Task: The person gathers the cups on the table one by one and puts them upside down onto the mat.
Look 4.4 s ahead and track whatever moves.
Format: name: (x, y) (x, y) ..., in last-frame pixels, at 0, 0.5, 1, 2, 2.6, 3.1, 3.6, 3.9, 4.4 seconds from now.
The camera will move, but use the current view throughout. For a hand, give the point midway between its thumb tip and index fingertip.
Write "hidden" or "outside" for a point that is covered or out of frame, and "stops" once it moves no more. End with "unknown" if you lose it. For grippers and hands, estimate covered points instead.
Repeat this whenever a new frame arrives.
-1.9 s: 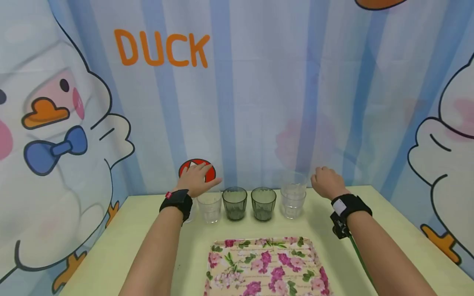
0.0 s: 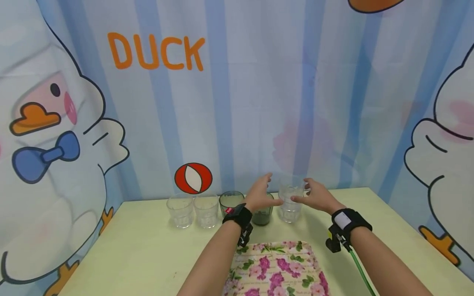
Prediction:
clear faceted cup: (291, 192) (291, 192) (290, 193) (291, 191) (291, 183) (291, 180) (290, 180) (285, 181) (278, 185)
left hand: (274, 183) (277, 184) (281, 186) (283, 184) (282, 177) (283, 174) (280, 173) (276, 173) (268, 175)
right hand: (292, 185) (292, 186) (292, 186) (292, 186) (292, 181) (293, 178) (290, 177) (287, 177) (278, 178)

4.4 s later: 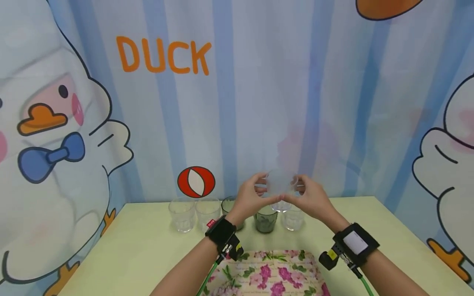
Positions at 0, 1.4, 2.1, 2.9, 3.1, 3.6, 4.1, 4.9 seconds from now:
clear faceted cup: (281, 191) (260, 208) (258, 213) (258, 219) (258, 219) (257, 217) (255, 213) (251, 209)
left hand: (271, 181) (251, 194) (248, 201) (248, 207) (248, 207) (248, 206) (247, 205) (243, 203)
right hand: (282, 184) (260, 197) (259, 201) (259, 206) (259, 206) (259, 205) (257, 203) (259, 199)

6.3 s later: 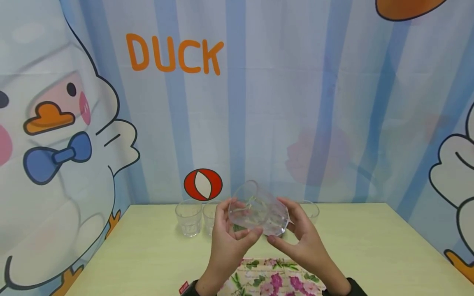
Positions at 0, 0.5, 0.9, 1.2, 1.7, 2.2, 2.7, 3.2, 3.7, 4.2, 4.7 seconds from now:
clear faceted cup: (259, 210) (260, 209) (261, 210) (261, 210) (263, 211) (265, 211) (266, 212) (266, 215) (269, 219) (272, 221) (274, 223)
left hand: (247, 206) (247, 207) (247, 209) (248, 209) (249, 207) (253, 210) (255, 212) (258, 215) (263, 218) (267, 221) (270, 223)
right hand: (270, 210) (271, 210) (273, 211) (274, 211) (276, 209) (279, 208) stops

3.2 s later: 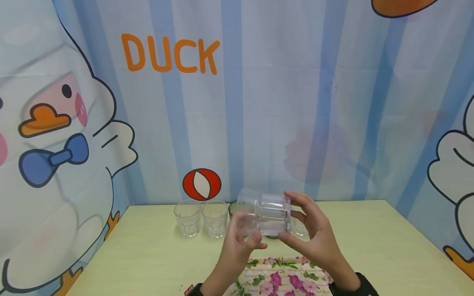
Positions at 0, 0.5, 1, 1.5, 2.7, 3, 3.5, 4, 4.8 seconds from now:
clear faceted cup: (264, 214) (267, 218) (270, 220) (272, 222) (276, 231) (277, 231) (280, 231) (280, 232) (276, 234)
left hand: (256, 214) (261, 217) (265, 220) (268, 222) (275, 229) (276, 229) (268, 223) (268, 223) (271, 226)

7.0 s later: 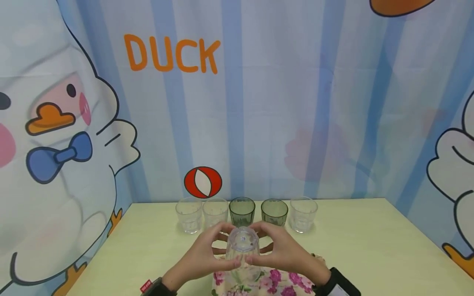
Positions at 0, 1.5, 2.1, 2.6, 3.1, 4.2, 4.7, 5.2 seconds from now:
clear faceted cup: (243, 253) (236, 264) stops
left hand: (239, 236) (233, 249) (233, 250) (233, 251) (233, 248) (232, 197) (237, 198) (238, 199)
right hand: (244, 235) (237, 250) (238, 250) (239, 252) (239, 249) (250, 216) (248, 216) (250, 209)

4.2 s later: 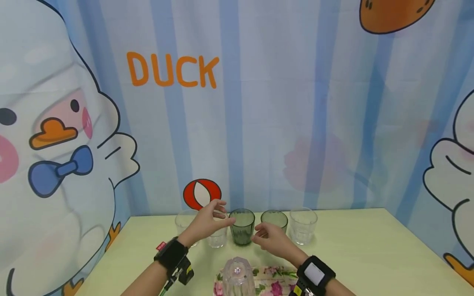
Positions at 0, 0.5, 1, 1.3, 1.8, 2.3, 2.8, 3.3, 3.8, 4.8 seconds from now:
dark green translucent cup: (241, 227) (241, 227) (241, 227) (241, 227) (242, 227) (241, 226) (242, 223) (243, 222) (244, 222) (246, 217)
right hand: (250, 227) (248, 227) (249, 220) (248, 219) (247, 218) (247, 217) (247, 214) (247, 211) (248, 211) (251, 206)

